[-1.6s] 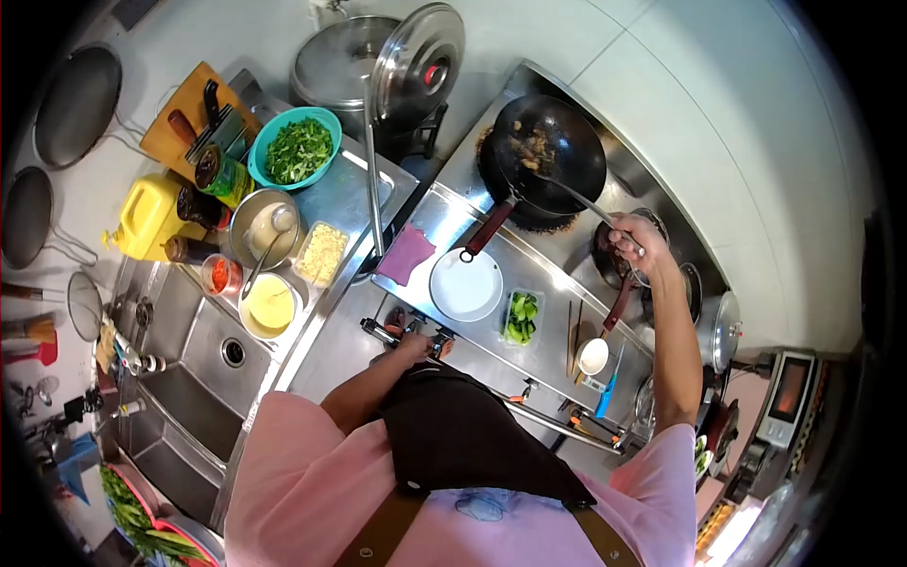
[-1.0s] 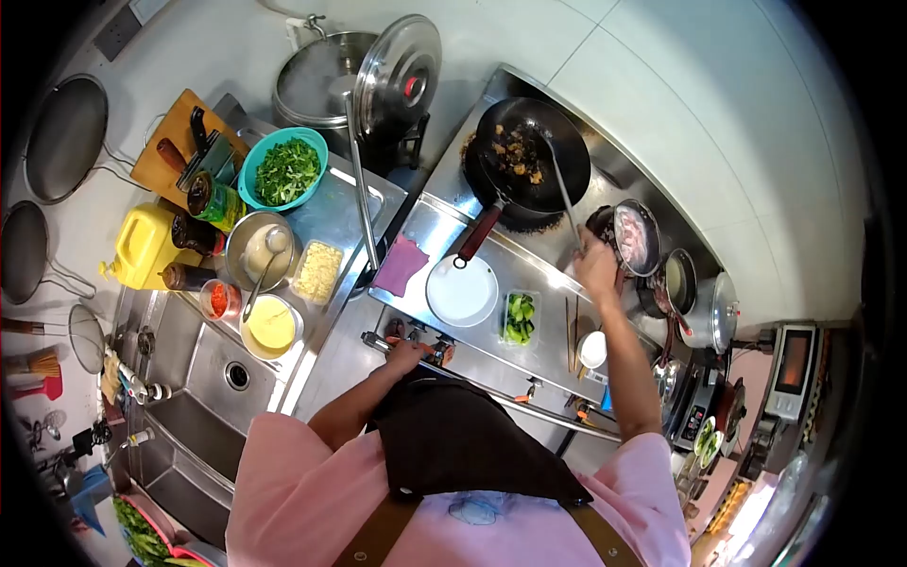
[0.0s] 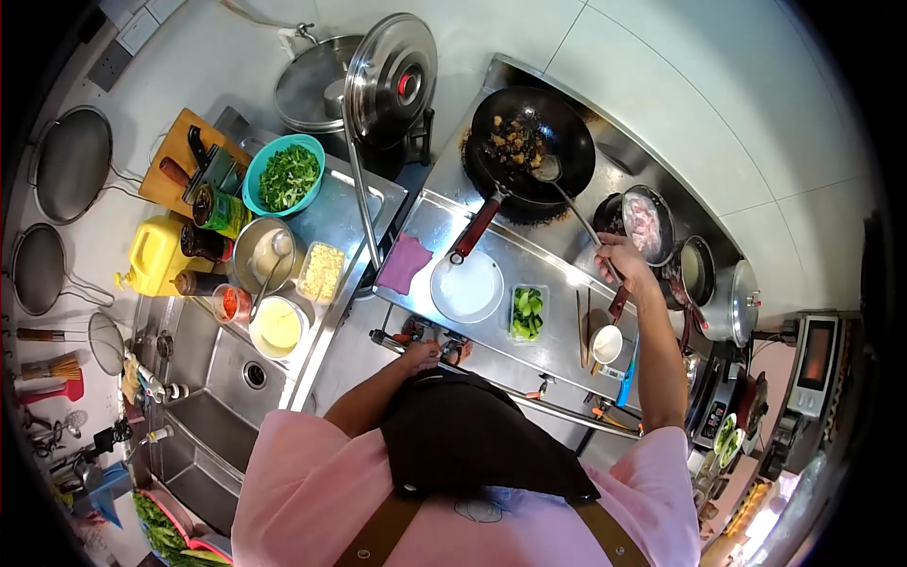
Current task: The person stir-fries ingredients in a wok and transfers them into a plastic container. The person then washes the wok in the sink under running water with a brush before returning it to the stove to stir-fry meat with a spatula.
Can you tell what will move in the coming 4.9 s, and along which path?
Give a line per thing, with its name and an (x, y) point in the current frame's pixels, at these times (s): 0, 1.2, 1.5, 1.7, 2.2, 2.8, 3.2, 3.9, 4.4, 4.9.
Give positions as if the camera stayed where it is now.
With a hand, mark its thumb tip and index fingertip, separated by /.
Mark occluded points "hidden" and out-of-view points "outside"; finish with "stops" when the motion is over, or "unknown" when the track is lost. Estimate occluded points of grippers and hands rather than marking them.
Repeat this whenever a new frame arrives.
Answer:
long metal spatula: (577, 213) (562, 196) (563, 196) (564, 191) (567, 185) (614, 200) hidden hidden (615, 192) (574, 137)
long-handled steel ladle: (356, 177) (332, 149) (266, 118) (252, 105) (484, 152) (339, 91) hidden hidden (352, 164) (353, 178)
left hand: (440, 347)/(440, 349) (328, 125)/(326, 128) (283, 158)/(287, 164) (250, 169)/(267, 158) (437, 223)/(449, 216) (308, 178)/(335, 159) (348, 187)/(351, 189) (413, 217)/(388, 198) (374, 248)/(361, 219) (415, 269)/(415, 249)
right hand: (600, 250)/(595, 238) (581, 264)/(583, 236) (576, 263)/(583, 237) (569, 254)/(571, 235) (571, 228)/(566, 216) (635, 267)/(635, 234) (580, 254)/(582, 256) (583, 235)/(582, 229) (639, 202)/(641, 209) (591, 172)/(588, 170)

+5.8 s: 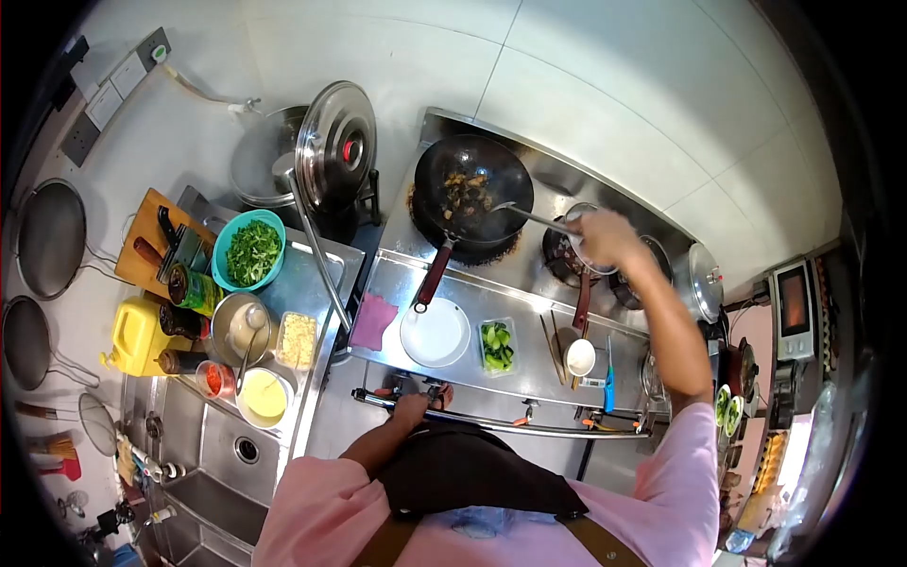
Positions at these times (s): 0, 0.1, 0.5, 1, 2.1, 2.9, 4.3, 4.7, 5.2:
long metal spatula: (539, 220) (549, 211) (534, 197) (494, 210) (523, 187) (514, 221) (546, 216) (506, 201) (512, 216)
right hand: (589, 243)/(571, 228) (601, 220)/(586, 214) (572, 177)/(573, 178) (539, 217)/(535, 216) (550, 194)/(560, 202) (552, 264)/(538, 241) (582, 219)/(584, 220) (554, 239)/(549, 227) (552, 257)/(547, 246)

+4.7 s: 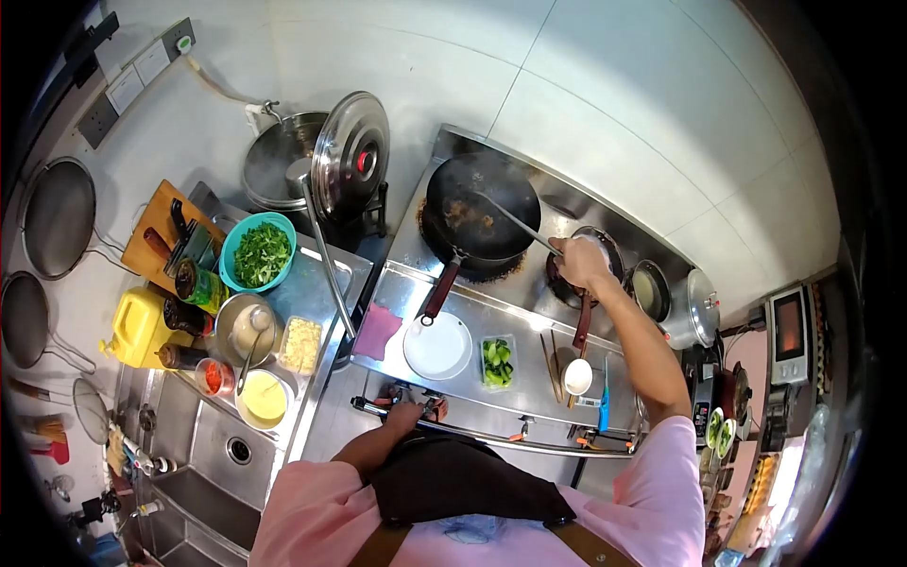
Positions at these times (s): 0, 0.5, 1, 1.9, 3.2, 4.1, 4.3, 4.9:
black wok with red handle: (482, 207) (482, 207) (482, 207) (497, 233) (497, 282) (480, 276) stops
long metal spatula: (517, 221) (521, 236) (533, 249) (546, 291) (573, 391) (558, 378) (555, 383) (528, 423)
left hand: (416, 417)/(419, 411) (417, 416)/(418, 415) (416, 383)/(418, 383) (450, 340)/(442, 337) (433, 395)/(428, 391) (437, 406)/(431, 403) (430, 404)/(424, 402) (419, 395)/(411, 392)
right hand: (561, 261)/(557, 248) (558, 278)/(553, 267) (563, 266)/(565, 273) (582, 327)/(578, 329) (616, 434)/(610, 428) (606, 367)/(609, 358) (603, 370)/(602, 361) (534, 480)/(543, 470)

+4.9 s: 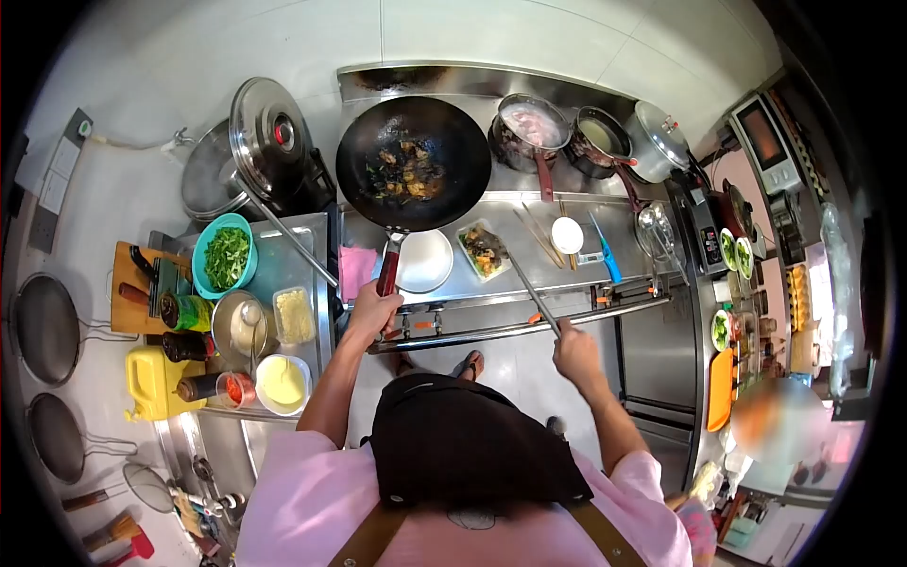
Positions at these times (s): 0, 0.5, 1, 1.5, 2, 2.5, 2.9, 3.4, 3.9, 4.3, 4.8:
black wok with red handle: (414, 164) (422, 159) (418, 165) (434, 184) (434, 182) (415, 171) (392, 170) (389, 181) (389, 178) (400, 169) (413, 165)
long metal spatula: (527, 286) (530, 297) (562, 246) (496, 203) (489, 209) (549, 230) (550, 249) (534, 223) (539, 236) (544, 261) (535, 275)
left hand: (404, 297)/(396, 297) (404, 290)/(397, 290) (401, 299)/(394, 297) (409, 320)/(403, 317) (407, 316)/(399, 315) (397, 300)/(392, 300) (387, 306)/(381, 304) (389, 319)/(382, 318) (386, 321)/(379, 322) (390, 309)/(382, 309) (394, 304)/(386, 303)
right hand: (561, 342)/(565, 329) (555, 360)/(556, 337) (591, 325)/(585, 320) (559, 230)/(560, 228) (547, 249)/(545, 244) (615, 264)/(609, 259) (614, 259)/(612, 251) (590, 206)/(598, 201) (593, 239)/(592, 237) (598, 300)/(597, 293) (586, 324)/(585, 314)

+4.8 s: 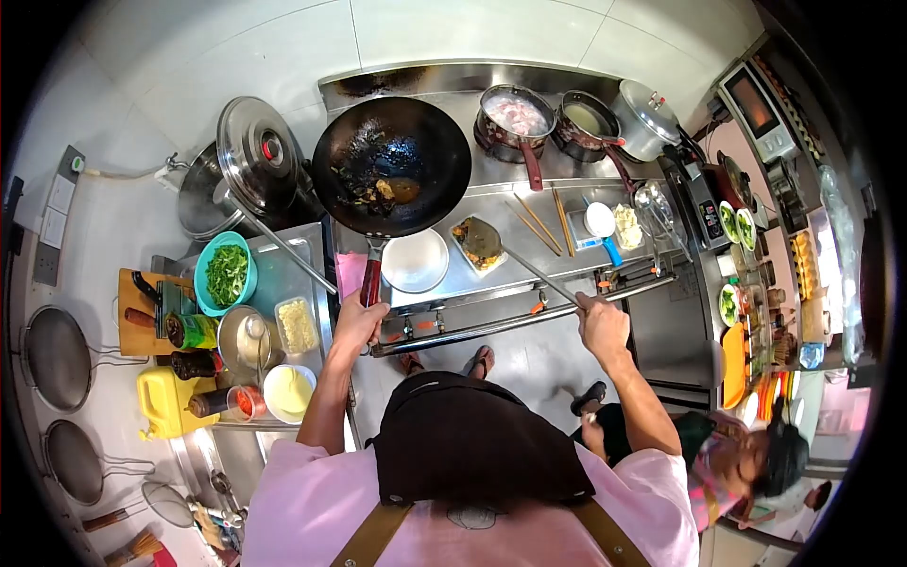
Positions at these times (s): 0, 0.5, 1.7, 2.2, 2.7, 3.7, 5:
black wok with red handle: (391, 167) (387, 171) (388, 167) (401, 174) (436, 187) (403, 178) (381, 190)
long metal spatula: (527, 265) (529, 269) (534, 245) (560, 210) (495, 217) (542, 224) (526, 203)
left hand: (387, 306)/(380, 306) (386, 308)/(380, 307) (388, 303)/(381, 303) (409, 308)/(403, 307) (437, 329)/(431, 327) (412, 310)/(405, 309) (402, 330)/(396, 330)
right hand: (583, 310)/(582, 300) (584, 315)/(583, 305) (583, 290)/(582, 277) (624, 256)/(622, 245) (557, 228)/(550, 220) (609, 253)/(605, 244) (580, 175)/(583, 172)

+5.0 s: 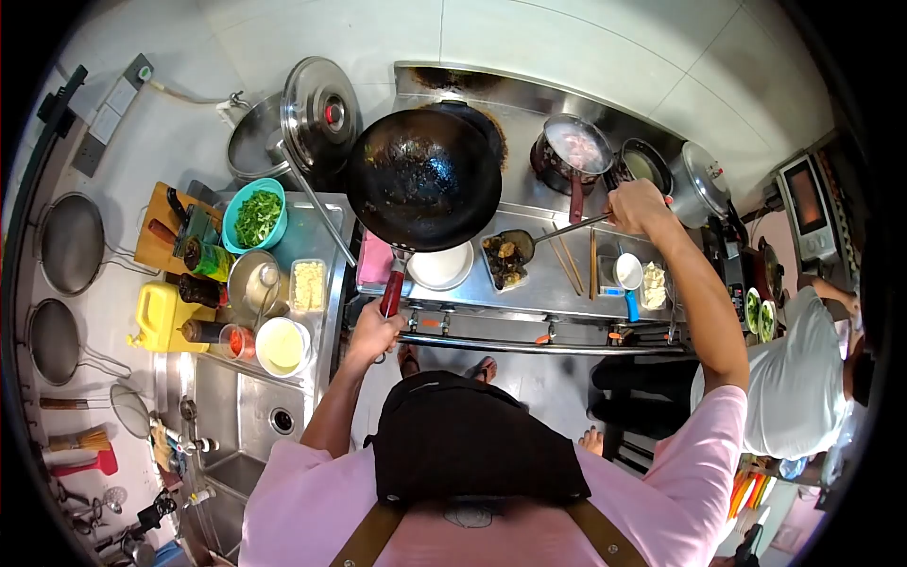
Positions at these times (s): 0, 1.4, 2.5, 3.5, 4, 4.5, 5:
black wok with red handle: (424, 180) (443, 167) (453, 161) (471, 176) (462, 174) stops
long metal spatula: (558, 232) (552, 294) (549, 297) (497, 185) (529, 200) (521, 229) (545, 223)
left hand: (404, 318)/(399, 316) (408, 300)/(402, 299) (411, 292)/(404, 290) (414, 298)/(408, 293) (396, 291)/(392, 284) (395, 289)/(393, 279) (384, 292)/(383, 283)
right hand: (618, 220)/(621, 218) (589, 362)/(589, 336) (577, 367)/(579, 345) (526, 254)/(529, 233) (588, 265)/(579, 236) (564, 298)/(558, 266) (601, 268)/(591, 242)

